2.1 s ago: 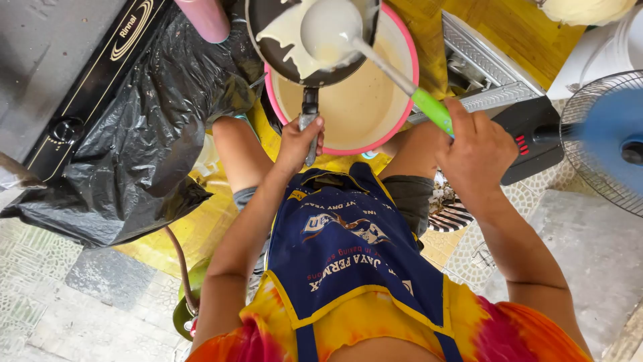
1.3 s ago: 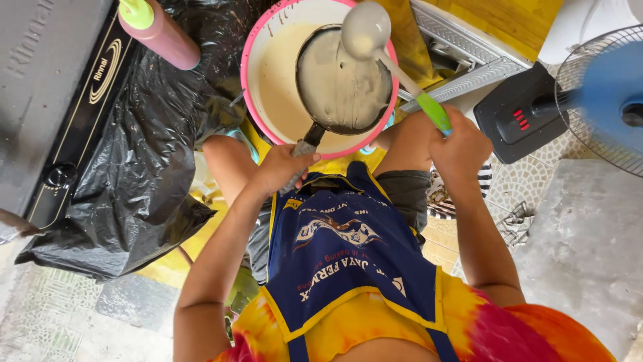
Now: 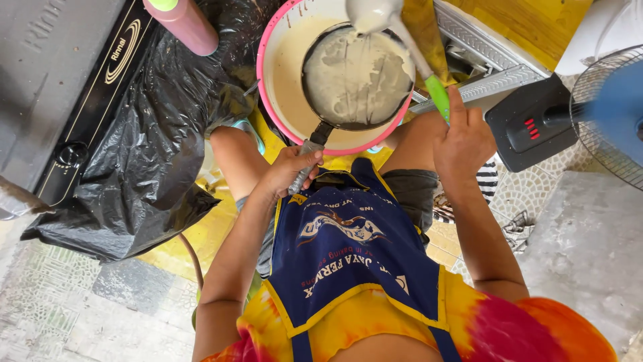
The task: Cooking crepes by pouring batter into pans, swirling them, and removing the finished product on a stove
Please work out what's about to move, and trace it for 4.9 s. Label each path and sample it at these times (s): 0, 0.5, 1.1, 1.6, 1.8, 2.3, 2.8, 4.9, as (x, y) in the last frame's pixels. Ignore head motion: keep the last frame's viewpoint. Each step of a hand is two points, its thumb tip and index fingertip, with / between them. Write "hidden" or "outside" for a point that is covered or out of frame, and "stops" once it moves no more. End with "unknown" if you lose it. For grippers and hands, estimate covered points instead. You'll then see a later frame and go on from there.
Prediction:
black frying pan with wrapped handle: (358, 77) (344, 73) (341, 91) (313, 64) (335, 68) outside outside hidden
ladle with green handle: (412, 50) (429, 52) (379, 132) (382, 149) stops
thin crepe with chocolate stripes: (358, 77) (344, 73) (326, 67) (313, 64) (335, 68) outside outside hidden
left hand: (322, 152)/(320, 163) (316, 151)/(310, 157) (279, 150)/(280, 155) (304, 144)/(297, 145) (323, 144)/(321, 153) (191, 8)/(200, 17) outside outside
right hand: (454, 121)/(453, 87) (459, 126)/(467, 95) (394, 155)/(388, 138) (357, 91)/(370, 93) outside outside (427, 15)/(418, 10) unknown

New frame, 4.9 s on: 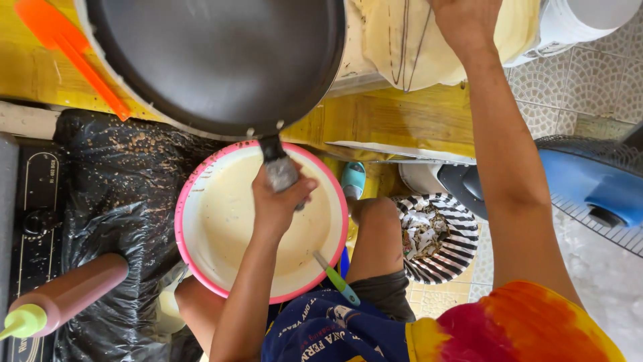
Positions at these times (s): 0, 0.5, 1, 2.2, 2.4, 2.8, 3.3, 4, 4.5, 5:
black frying pan with wrapped handle: (213, 35) outside hidden outside outside (175, 354) (248, 319) outside (174, 349) (219, 295)
ladle with green handle: (335, 277) (335, 277) (335, 277) (335, 277) (335, 277) (335, 277) (335, 277) (335, 277) (325, 270) (347, 249)
squeeze bottle with green cap: (68, 294) (68, 294) (68, 294) (56, 305) (54, 307) outside outside outside outside outside
left hand: (318, 176)/(304, 165) (409, 2)/outside unknown

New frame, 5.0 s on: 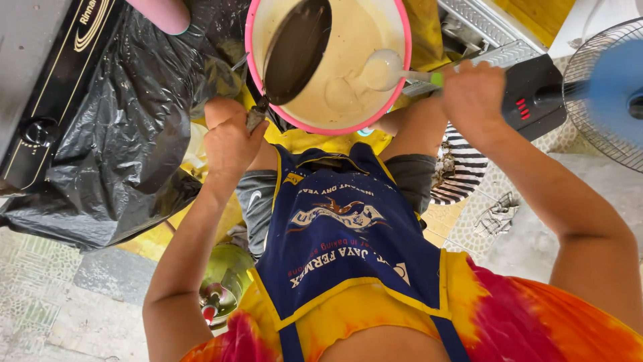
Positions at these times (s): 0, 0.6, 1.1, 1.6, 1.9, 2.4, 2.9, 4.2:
black frying pan with wrapped handle: (297, 50) (290, 22) (273, 32) (332, 27) (346, 60) (355, 47) (333, 45) (201, 7)
ladle with green handle: (412, 74) (362, 38) (337, 4) (358, 42) (377, 56) (397, 29) (390, 91) hidden
left hand: (266, 123)/(241, 127) (273, 86)/(258, 108) (279, 119)/(283, 130) (308, 90)/(305, 110) (318, 116)/(304, 127) (320, 128)/(309, 136) (256, 111)/(254, 111) (186, 140)/(194, 143)
right hand: (458, 89)/(452, 78) (430, 66)/(412, 48) (423, 43)/(397, 19) (427, 85)/(413, 60) (426, 97)/(424, 71) (447, 91)/(448, 64) (423, 116)/(425, 106) outside

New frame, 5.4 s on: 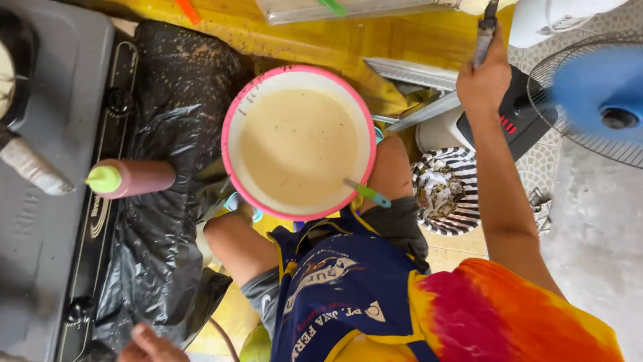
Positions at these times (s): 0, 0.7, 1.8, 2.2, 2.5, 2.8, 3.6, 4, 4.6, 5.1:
black frying pan with wrapped handle: (487, 25) (472, 7) (163, 263) (283, 208) (282, 204) (224, 221) (202, 232) (270, 193) (256, 185) (229, 184)
ladle with green handle: (366, 192) (366, 192) (366, 192) (366, 192) (366, 192) (366, 192) (350, 189) (365, 154) (326, 171) (283, 156)
squeeze bottle with green cap: (133, 178) (133, 178) (229, 175) (337, 171) (376, 189) (310, 131) (127, 192) stops
left hand: (152, 313)/(178, 333) (227, 243)/(220, 240) (239, 300)/(248, 313) (306, 252)/(306, 265) (305, 251)/(306, 265) (262, 282)/(272, 290) (260, 300)/(258, 308) (271, 249)/(261, 264) (257, 223)/(262, 239) (248, 237)/(264, 240)
right hand: (468, 61)/(496, 40) (448, 28)/(465, 9) (203, 196)/(205, 157) (322, 199)/(324, 158) (350, 210)/(351, 172) (278, 150)/(289, 103) (364, 195)/(362, 181) (400, 150)/(399, 148) (396, 174)/(372, 154) (371, 162)/(339, 144)

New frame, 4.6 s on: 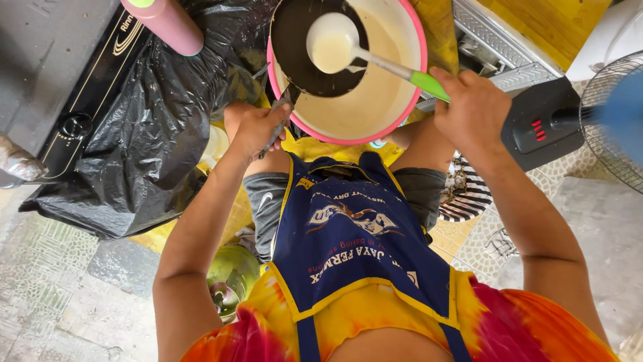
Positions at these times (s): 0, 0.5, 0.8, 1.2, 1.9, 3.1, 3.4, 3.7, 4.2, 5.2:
black frying pan with wrapped handle: (318, 43) (289, 35) (291, 11) (351, 68) (368, 56) (340, 49) (321, 45) (289, 49) outside outside
ladle with green handle: (387, 65) (367, 12) (370, 51) (392, 55) (415, 51) (384, 132) (390, 136) stops
left hand: (289, 106)/(285, 127) (273, 119)/(284, 131) (304, 109)/(311, 121) (321, 111)/(317, 131) (324, 139)/(319, 149) (295, 129)/(282, 124) (300, 133)/(285, 133) (294, 122)/(287, 137) outside (313, 88)/(336, 102)
right hand: (446, 101)/(435, 70) (438, 67)/(423, 26) (443, 93)/(424, 69) (436, 101)/(435, 71) (454, 109)/(461, 81) (391, 143)/(395, 129) (287, 62)/(299, 68) outside outside (558, 46)/(609, 14)

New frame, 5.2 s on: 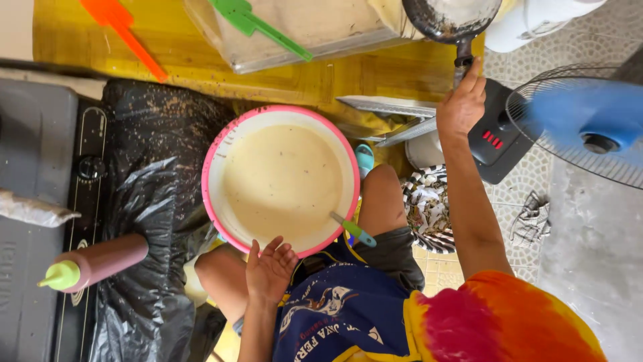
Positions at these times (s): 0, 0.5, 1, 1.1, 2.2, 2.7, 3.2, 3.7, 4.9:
black frying pan with wrapped handle: (452, 10) (476, 29) hidden hidden hidden outside outside outside outside
left hand: (254, 241)/(281, 241) (279, 230)/(293, 230) (299, 106)/(296, 98) (309, 74)/(298, 60) unknown
right hand: (457, 91)/(483, 60) (465, 63)/(492, 24) unknown

